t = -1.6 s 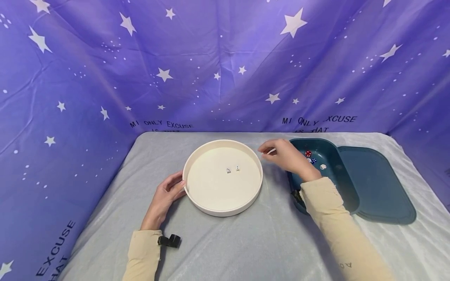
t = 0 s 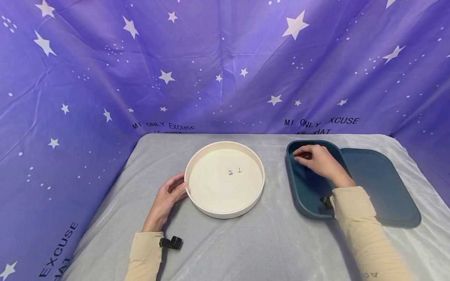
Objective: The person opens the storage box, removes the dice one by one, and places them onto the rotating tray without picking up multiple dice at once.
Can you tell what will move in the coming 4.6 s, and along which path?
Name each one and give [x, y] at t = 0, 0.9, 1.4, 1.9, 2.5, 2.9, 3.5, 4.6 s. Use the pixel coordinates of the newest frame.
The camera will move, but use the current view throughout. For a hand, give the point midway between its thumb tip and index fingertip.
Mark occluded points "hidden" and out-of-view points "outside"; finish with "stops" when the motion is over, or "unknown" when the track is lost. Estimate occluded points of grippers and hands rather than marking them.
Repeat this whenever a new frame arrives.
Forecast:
dark blue die: hidden [305, 165] hidden hidden [304, 167] [305, 166] [299, 158] [273, 152]
right hand: [298, 158] [308, 162] [309, 162] [309, 165] [309, 167] [309, 166] [303, 157] [277, 152]

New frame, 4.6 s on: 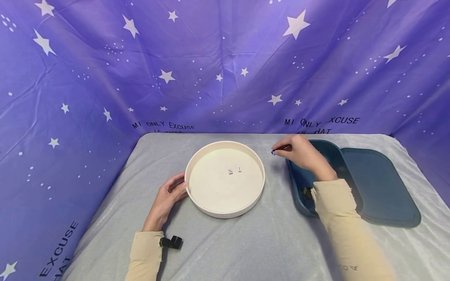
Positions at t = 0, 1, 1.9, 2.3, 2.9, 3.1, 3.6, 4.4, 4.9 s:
dark blue die: [274, 152] [253, 167] [244, 175] stops
right hand: [277, 152] [257, 165] [246, 174] [248, 172] [258, 164] [262, 162] [275, 159] [296, 157] [305, 156]

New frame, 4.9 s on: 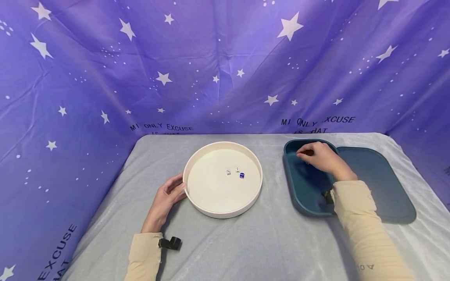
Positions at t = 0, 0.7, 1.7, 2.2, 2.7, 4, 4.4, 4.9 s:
white die: [308, 161] [308, 161] [305, 163] [304, 164] [304, 164] [289, 154] [280, 154] [266, 158]
right hand: [302, 156] [307, 155] [308, 160] [306, 163] [307, 164] [292, 153] [282, 154] [269, 157]

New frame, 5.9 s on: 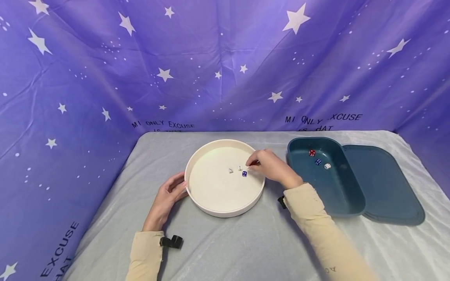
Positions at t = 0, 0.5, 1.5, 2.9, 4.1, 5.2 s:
white die: [247, 168] [239, 173] stops
right hand: [251, 167] [242, 173] [246, 167] [281, 156] [310, 154] [319, 160]

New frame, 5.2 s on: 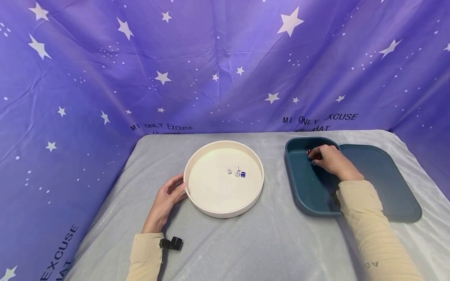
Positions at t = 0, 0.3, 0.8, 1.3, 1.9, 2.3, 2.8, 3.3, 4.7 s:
blue die: hidden hidden [311, 164] [306, 161] [300, 157] [288, 154] [276, 153] [263, 155] [244, 166]
right hand: [316, 160] [316, 161] [315, 164] [311, 160] [304, 156] [293, 153] [279, 154] [266, 156] [246, 166]

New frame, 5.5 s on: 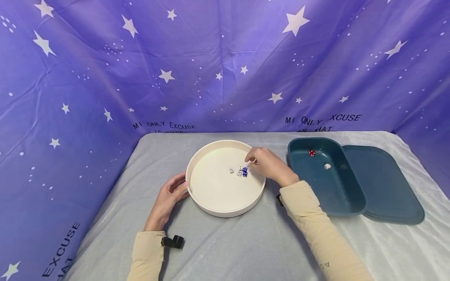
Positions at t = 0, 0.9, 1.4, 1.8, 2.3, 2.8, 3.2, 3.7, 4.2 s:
right hand: [251, 164] [263, 157] [272, 153] [280, 152] [289, 155] [300, 153] [307, 149] [312, 148] [313, 148]

